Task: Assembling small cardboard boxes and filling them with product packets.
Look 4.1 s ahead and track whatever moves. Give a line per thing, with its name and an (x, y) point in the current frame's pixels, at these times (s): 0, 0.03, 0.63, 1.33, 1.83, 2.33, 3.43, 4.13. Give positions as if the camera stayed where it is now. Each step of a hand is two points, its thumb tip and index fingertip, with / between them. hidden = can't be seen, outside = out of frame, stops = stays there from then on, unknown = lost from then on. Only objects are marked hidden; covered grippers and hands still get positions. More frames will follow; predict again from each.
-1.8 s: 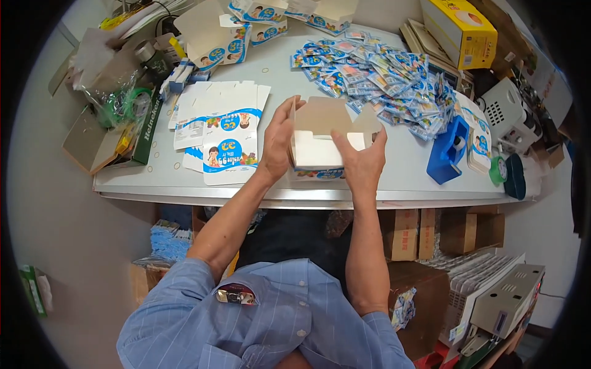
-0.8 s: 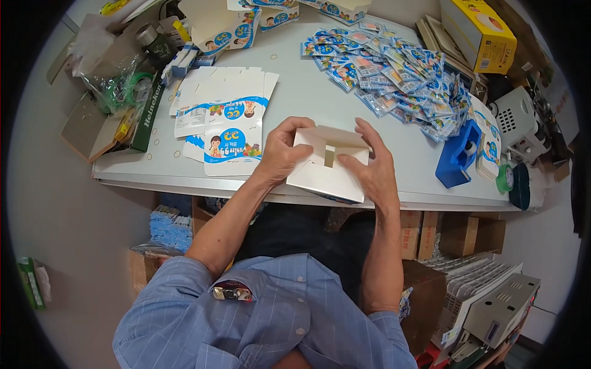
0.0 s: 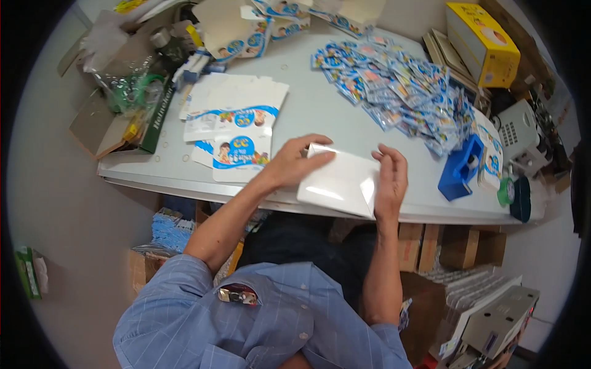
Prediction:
white and blue printed carton: (340, 181) (341, 184) (276, 32) (210, 18) stops
white and blue printed carton: (239, 125) (239, 125) (239, 125) (239, 125) (235, 123) (231, 80) (342, 147) (339, 158)
left hand: (331, 159)/(330, 142) (333, 165)/(333, 146) (268, 58)/(251, 22) (217, 68)/(205, 65) (220, 95)/(196, 98) (254, 81)/(205, 70) (305, 133)/(306, 96) (324, 155)/(321, 117)
right hand: (383, 158)/(384, 148) (386, 159)/(385, 149) (394, 168)/(393, 164) (382, 165)/(381, 163) (268, 129)/(279, 131) (363, 79)/(350, 74) (353, 154)/(387, 140) (355, 156)/(371, 132)

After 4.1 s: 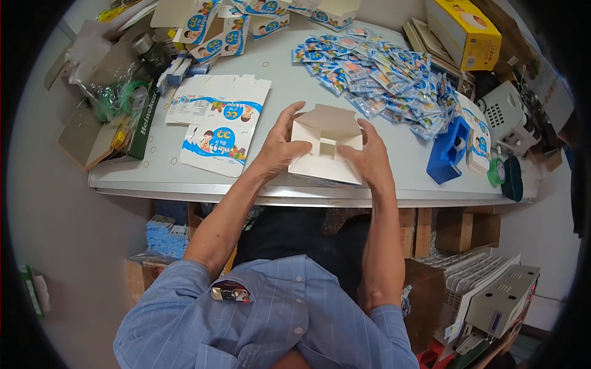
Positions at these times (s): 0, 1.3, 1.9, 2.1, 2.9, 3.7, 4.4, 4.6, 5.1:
white and blue printed carton: (326, 148) (328, 159) (329, 165) (329, 170) (401, 22) stops
white and blue printed carton: (222, 122) (222, 122) (222, 122) (222, 122) (222, 122) (210, 117) (197, 99) (198, 98) (188, 79)
left hand: (311, 145)/(306, 109) (320, 136)/(315, 133) (321, 153)/(323, 130) (317, 161)/(322, 124) (198, 121)/(172, 117) (214, 88)/(184, 91) (189, 68)/(160, 82) (183, 70)/(161, 80) (197, 71)/(151, 76)
right hand: (342, 145)/(357, 121) (349, 143)/(353, 129) (364, 144)/(356, 131) (351, 175)/(343, 138) (341, 63)/(357, 44) (255, 109)/(263, 108) (242, 103)/(270, 90) (237, 100)/(273, 79) (291, 54)/(295, 54)

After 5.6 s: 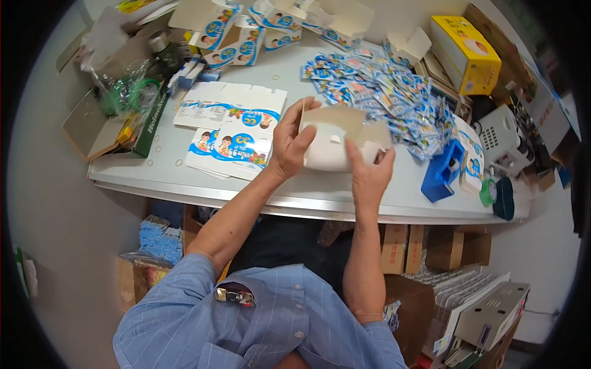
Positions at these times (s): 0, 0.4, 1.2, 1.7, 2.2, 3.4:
white and blue printed carton: (342, 138) (339, 157) (332, 168) (330, 170) (336, 179) (373, 33)
left hand: (315, 130)/(315, 98) (319, 146)/(310, 116) (318, 152)/(320, 142) (327, 155)/(324, 134) (320, 164)/(329, 139) (219, 96)/(199, 99)
right hand: (351, 142)/(381, 132) (342, 164)/(380, 147) (355, 163)/(350, 161) (348, 163)/(355, 162) (366, 207)/(369, 156) (277, 121)/(283, 120)

